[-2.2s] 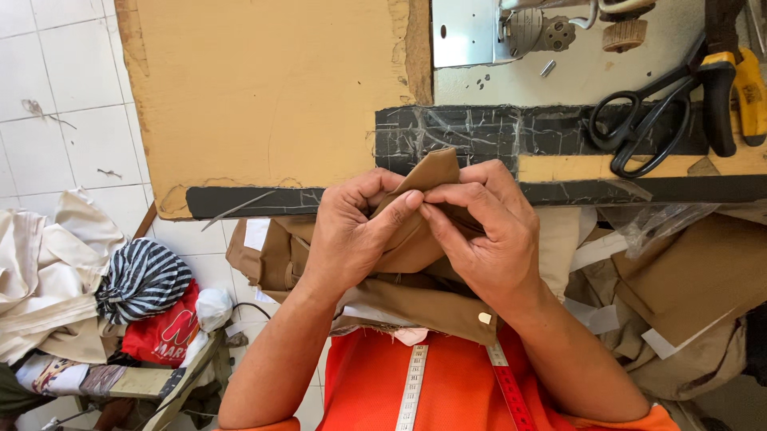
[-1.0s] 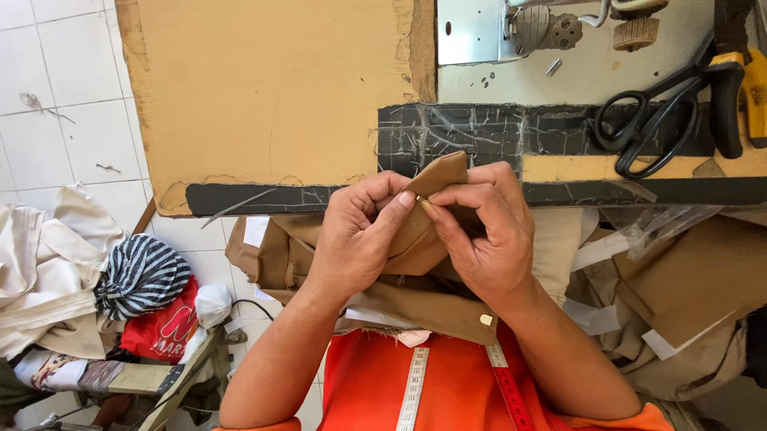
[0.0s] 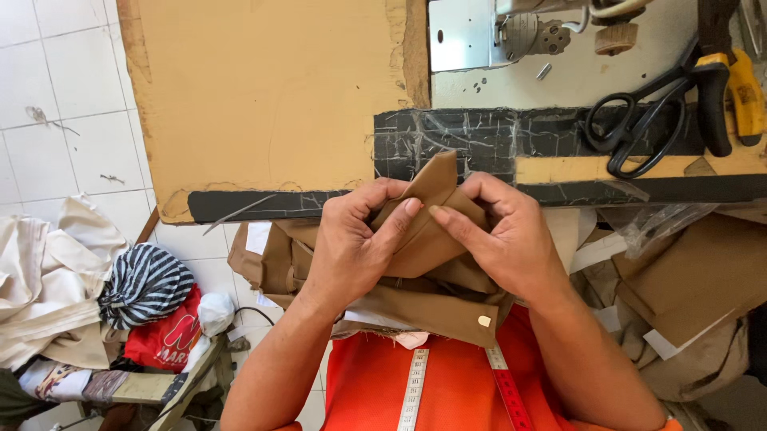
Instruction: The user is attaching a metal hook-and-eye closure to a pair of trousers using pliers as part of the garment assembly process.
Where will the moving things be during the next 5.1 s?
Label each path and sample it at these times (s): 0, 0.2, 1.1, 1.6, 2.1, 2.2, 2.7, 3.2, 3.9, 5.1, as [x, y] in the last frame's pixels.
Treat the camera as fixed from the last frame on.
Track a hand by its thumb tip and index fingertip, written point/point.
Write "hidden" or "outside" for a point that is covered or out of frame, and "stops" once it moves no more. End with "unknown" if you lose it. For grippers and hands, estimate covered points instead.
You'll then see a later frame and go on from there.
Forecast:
brown trousers: [403, 263] [404, 263] [408, 279] [400, 259] [400, 259] [399, 262] [397, 258] [401, 261] stops
small metal eye bar: hidden hidden hidden [418, 182] [416, 188] [416, 190] [410, 199] [417, 203] [422, 203] [420, 213]
left hand: [416, 197]/[429, 194] [416, 197]/[428, 194] [409, 192]/[421, 185] [401, 172]/[414, 166] [404, 175]/[412, 181] [404, 175]/[410, 180] [393, 184]/[405, 194] [397, 190]/[412, 206] [403, 195]/[416, 200] [412, 197]/[416, 195]
right hand: [437, 210]/[450, 212] [426, 204]/[441, 207] [430, 200]/[451, 214] [444, 186]/[451, 205] [447, 193]/[454, 205] [447, 195]/[453, 207] [450, 188]/[465, 179] [426, 196]/[429, 192] [428, 199]/[434, 198] [429, 206]/[433, 204]

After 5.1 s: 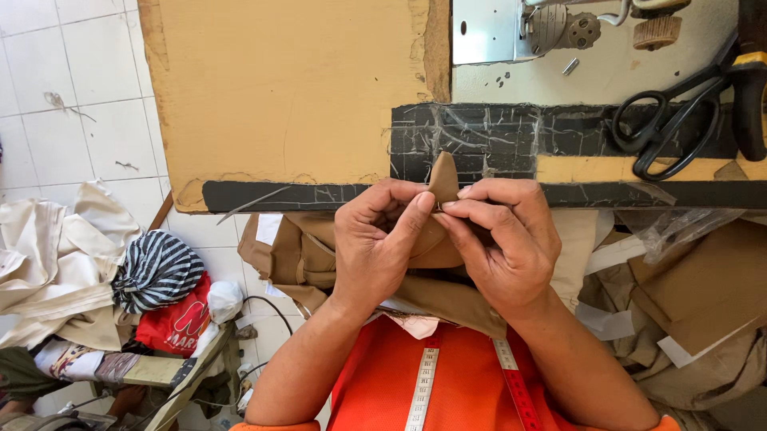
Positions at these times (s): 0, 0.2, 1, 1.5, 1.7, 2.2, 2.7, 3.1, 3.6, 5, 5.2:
brown trousers: [418, 260] [418, 260] [412, 261] [411, 261] [412, 260] [413, 260] [412, 259] [406, 259] [408, 259] [405, 248] [414, 248]
small metal eye bar: [436, 211] [437, 210] [435, 204] [434, 200] [434, 199] [433, 199] [431, 201] [429, 203] hidden [425, 181] [423, 184]
left hand: [428, 194]/[433, 193] [429, 196]/[434, 194] [430, 195]/[424, 193] [432, 190]/[428, 186] [425, 187]/[428, 186] [425, 187]/[429, 186] [426, 188]/[425, 184] [427, 190]/[422, 186] [429, 195]/[423, 191] [388, 196]/[383, 177] [443, 244]/[419, 204]
right hand: [446, 204]/[451, 202] [446, 204]/[451, 203] [439, 209]/[439, 198] [443, 196]/[444, 192] [442, 195]/[442, 197] [441, 195]/[441, 199] [438, 193]/[439, 196] [458, 198]/[466, 173] [447, 213]/[460, 217] [466, 175]/[463, 183] [462, 185]/[464, 187]

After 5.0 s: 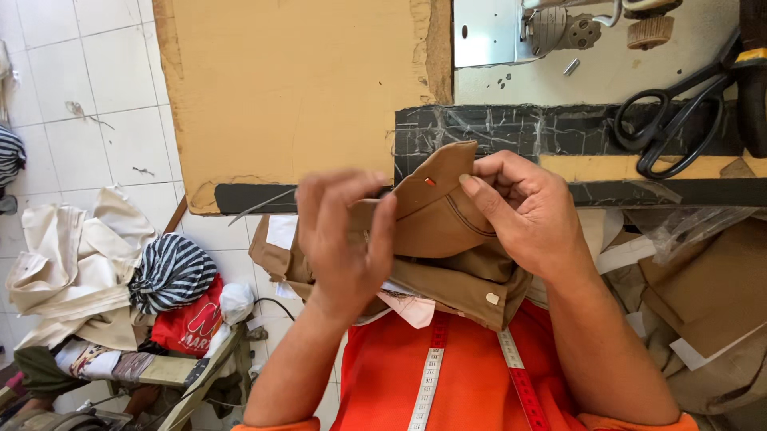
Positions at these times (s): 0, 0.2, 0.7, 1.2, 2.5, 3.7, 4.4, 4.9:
brown trousers: [411, 248] [419, 247] [340, 251] [418, 251] [412, 259] [433, 241] [421, 247] [421, 253]
left hand: [393, 196]/[387, 178] [447, 244]/[423, 205] [437, 227]/[426, 200] [413, 198]/[420, 205] [427, 211]/[418, 226] [447, 162]/[436, 186] stops
right hand: [470, 176]/[467, 184] [467, 186]/[468, 188] [447, 219]/[430, 218] [435, 204]/[440, 185] [451, 188]/[442, 172] [572, 86]/[585, 61] [585, 86]/[573, 63] [597, 91]/[576, 55]

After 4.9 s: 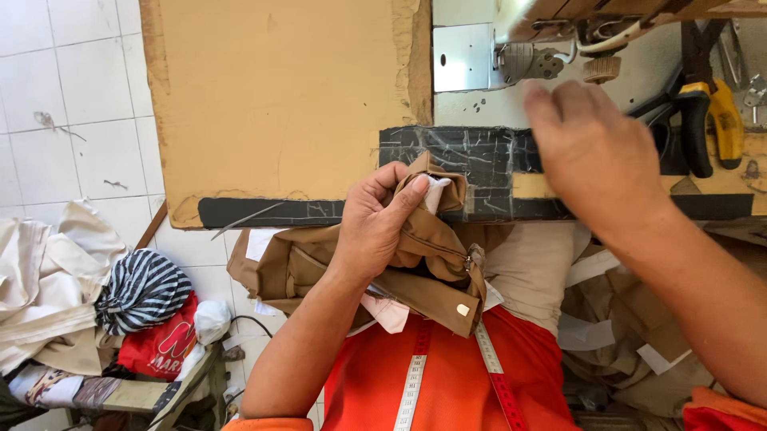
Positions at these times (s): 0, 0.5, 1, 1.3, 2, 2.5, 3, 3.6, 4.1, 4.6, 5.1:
brown trousers: [403, 263] [409, 260] [402, 261] [401, 260] [407, 259] [412, 260] [415, 259] [415, 258] [418, 260] stops
small silver backing plate: hidden [547, 119] [521, 132] [503, 140] [456, 163] [438, 177] [440, 179] [443, 181] [443, 181] [439, 194] [439, 197]
left hand: [424, 178]/[417, 200] [425, 180]/[419, 200] [426, 179]/[414, 202] [426, 177]/[418, 201] [433, 175]/[424, 200] [437, 178]/[422, 203] [437, 179]/[422, 204] [437, 181]/[424, 205] [444, 193]/[429, 209] [433, 202]/[412, 215] [434, 198]/[440, 202]
right hand: [560, 116]/[540, 84] [554, 137]/[552, 107] [556, 120]/[553, 123] [538, 120]/[535, 123] [470, 160]/[489, 166] [455, 184]/[455, 178] [454, 190]/[462, 172] [456, 193]/[464, 168] [457, 187]/[456, 183] [451, 208]/[443, 194] [689, 132]/[728, 120]

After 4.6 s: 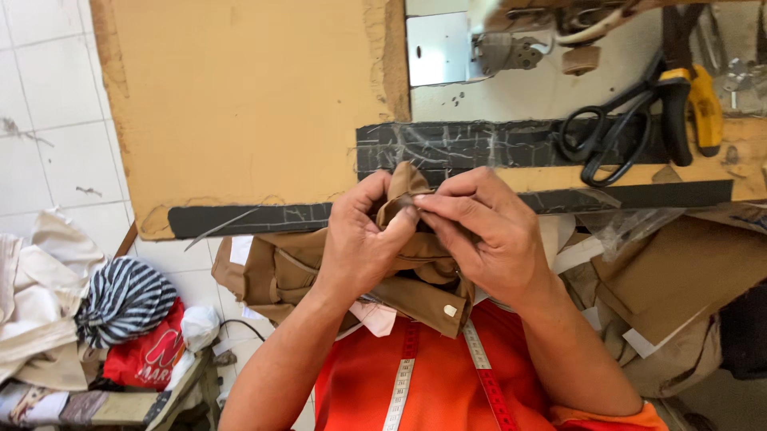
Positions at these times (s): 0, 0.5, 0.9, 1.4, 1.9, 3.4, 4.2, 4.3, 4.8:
brown trousers: [405, 263] [403, 262] [389, 264] [391, 275] [395, 276] [380, 275] [384, 280] [381, 280] [388, 305]
black and yellow pliers: [683, 84] [683, 84] [711, 127] [467, 264] [462, 262] [478, 255] [514, 241] [512, 240] [516, 215]
small silver backing plate: [415, 201] [410, 203] [402, 198] hidden hidden [418, 207] [429, 234] [424, 235] [402, 289]
left hand: [412, 204]/[391, 220] [413, 201]/[419, 204] [406, 201]/[409, 207] [407, 205]/[400, 216] [409, 205]/[400, 222] [411, 206]/[387, 224] [425, 232]/[391, 240] [423, 234]/[385, 242] [401, 285]/[381, 284]
right hand: [430, 211]/[421, 197] [668, 121]/[706, 108] [674, 152]/[698, 132] [462, 281]/[477, 312] [450, 277]/[472, 308] [472, 271]/[494, 279] [515, 275]/[551, 269] [516, 277]/[554, 276] [531, 256]/[521, 223]

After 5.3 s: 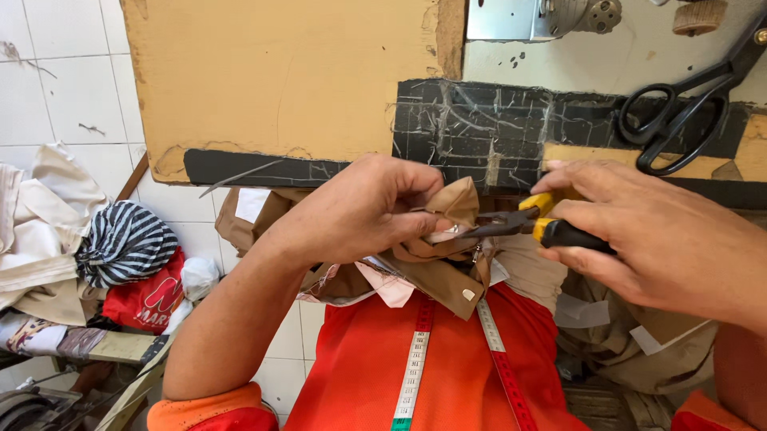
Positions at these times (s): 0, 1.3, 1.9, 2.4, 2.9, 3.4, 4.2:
brown trousers: [407, 260] [395, 250] [402, 260] [410, 266] [396, 248] [419, 251] [432, 253]
black and yellow pliers: [537, 219] [538, 218] [534, 225] [523, 228] [554, 221] [517, 221] [510, 230]
small silver backing plate: [454, 229] [445, 210] [447, 212] [445, 197] [443, 182] [451, 172] [457, 176]
left hand: [452, 228]/[424, 227] [447, 203]/[439, 201] [441, 203]/[398, 220] [434, 201]/[401, 219] [432, 181]/[395, 207] [438, 179]/[399, 212] [447, 182]/[411, 219]
right hand: [556, 260]/[558, 241] [550, 253]/[563, 248] [528, 256]/[536, 244] [512, 258]/[538, 249] [539, 259]/[574, 239] [499, 235]/[536, 234] [489, 246]/[523, 236]

